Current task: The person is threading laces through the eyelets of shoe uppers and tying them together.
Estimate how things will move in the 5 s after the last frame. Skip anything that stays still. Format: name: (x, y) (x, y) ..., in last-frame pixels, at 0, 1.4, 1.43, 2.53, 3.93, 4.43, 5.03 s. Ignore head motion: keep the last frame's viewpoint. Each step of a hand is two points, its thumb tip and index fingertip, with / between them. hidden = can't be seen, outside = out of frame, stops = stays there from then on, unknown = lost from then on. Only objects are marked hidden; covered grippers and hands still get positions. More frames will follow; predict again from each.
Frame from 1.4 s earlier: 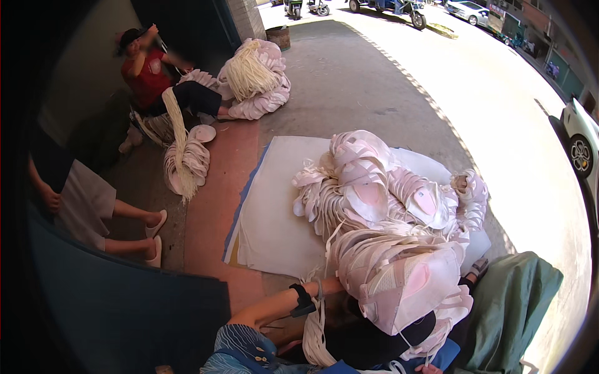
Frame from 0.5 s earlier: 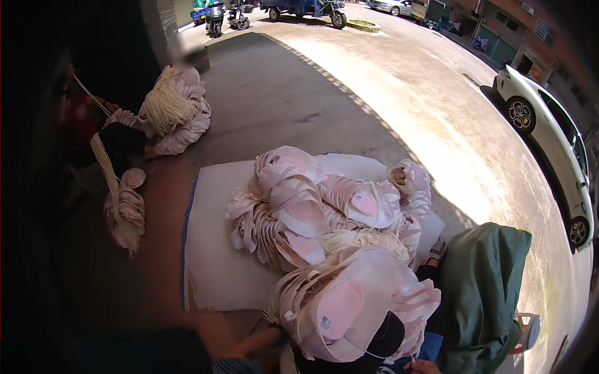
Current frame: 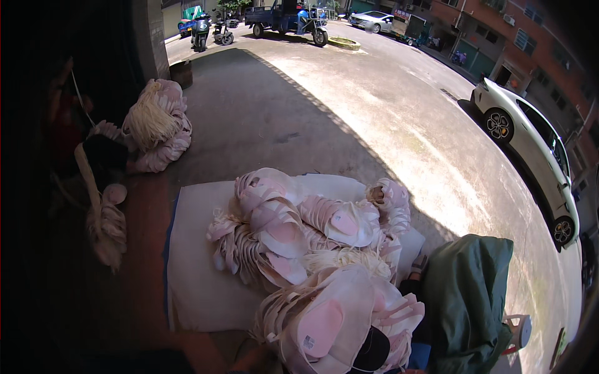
pink and white mesh shoe upper: (398, 323) (398, 323) (398, 323) (398, 323) (385, 326) (379, 324) (387, 330)
flat white shoelace: hidden outside outside (406, 358) (373, 373) (369, 371) (385, 364)
tied stack of pink shoe uppers: (320, 323) (313, 304) (313, 303) (272, 291) (286, 304) stops
left hand: (321, 307)/(327, 301) (307, 327)/(314, 320) (307, 328)/(314, 320) (266, 357)/(271, 348) (356, 359)/(381, 335) (355, 355)/(378, 335) (377, 340)/(378, 337)
right hand: (404, 373)/outside (400, 373)/outside (400, 373)/outside outside (382, 357)/(386, 361) (378, 355)/(381, 357) outside

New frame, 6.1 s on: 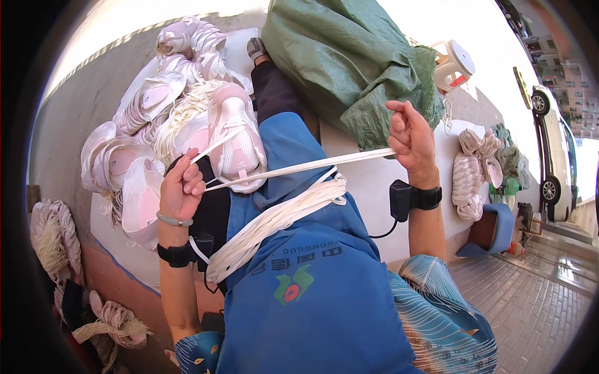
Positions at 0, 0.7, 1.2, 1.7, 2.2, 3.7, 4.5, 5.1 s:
flat white shoelace: (285, 170) (216, 167) (243, 187) (254, 179) (244, 171) (227, 130) (230, 136) (237, 130)
left hand: (184, 158)/(194, 148) (200, 177)/(213, 189) (249, 215)/(259, 230) (273, 224)/(278, 235) (232, 155)/(240, 149) (109, 203)/(114, 198) (196, 143)/(202, 139) (208, 143)/(207, 148)
right hand: (407, 103)/(387, 105) (298, 123)/(278, 143) (252, 168)/(250, 174) (247, 186)/(243, 186) (241, 188)/(245, 193) (335, 117)/(327, 125) (258, 131)/(259, 127) (266, 119)/(272, 126)

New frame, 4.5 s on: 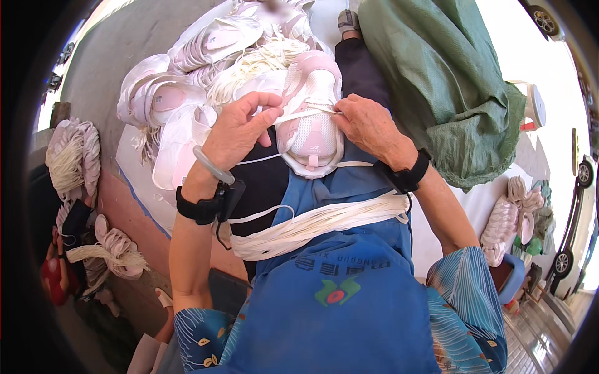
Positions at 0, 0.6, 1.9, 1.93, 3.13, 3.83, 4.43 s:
flat white shoelace: (309, 111) (318, 106) (310, 108) (311, 108) (325, 107) (307, 111) (317, 109)
left hand: (270, 110)/(275, 105) (280, 111)/(275, 115) (290, 105)/(278, 106) (291, 102)/(279, 102) (309, 106)/(289, 111) (215, 131)/(228, 125) (285, 124)/(278, 127)
right hand: (340, 115)/(341, 110) (355, 105)/(357, 114) (345, 123)/(339, 113) (346, 125)/(340, 114) (361, 118)/(365, 116) (359, 165)/(365, 161) (356, 115)/(355, 112)

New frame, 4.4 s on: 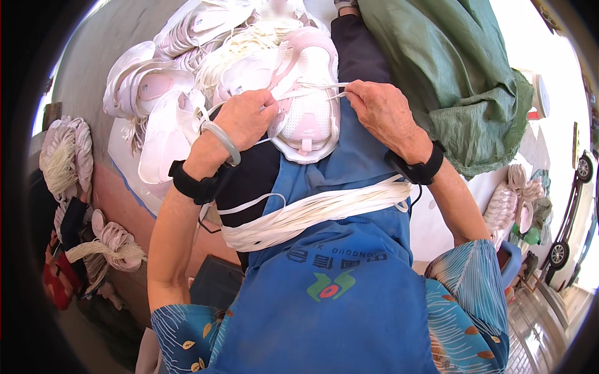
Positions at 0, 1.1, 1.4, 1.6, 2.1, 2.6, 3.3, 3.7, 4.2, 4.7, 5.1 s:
pink and white mesh shoe upper: (305, 94) (306, 94) (306, 94) (306, 95) (306, 94) (309, 93) (308, 95) (310, 95) (310, 86) (304, 91) (304, 81)
flat white shoelace: (309, 90) (310, 88) (309, 87) (309, 87) (309, 88) (313, 85) (316, 87) (324, 85) (340, 80) (353, 85) (366, 81)
left hand: (274, 107)/(267, 111) (272, 87)/(272, 86) (279, 84)/(274, 84) (279, 80)/(273, 82) (283, 83)/(277, 81) (291, 105)/(291, 80) (283, 107)/(287, 87) (291, 99)/(292, 82) (318, 98)/(313, 88) (313, 93)/(307, 91) (301, 90)/(296, 87)
right hand: (352, 96)/(351, 93) (344, 91)/(343, 92) (344, 90)/(343, 94) (340, 91)/(341, 93) (341, 94)/(341, 98) (339, 95)/(342, 96) (329, 102)/(342, 94) (335, 114)/(345, 102) (339, 105)/(340, 95) (313, 100)/(313, 86) (315, 101)/(309, 87)

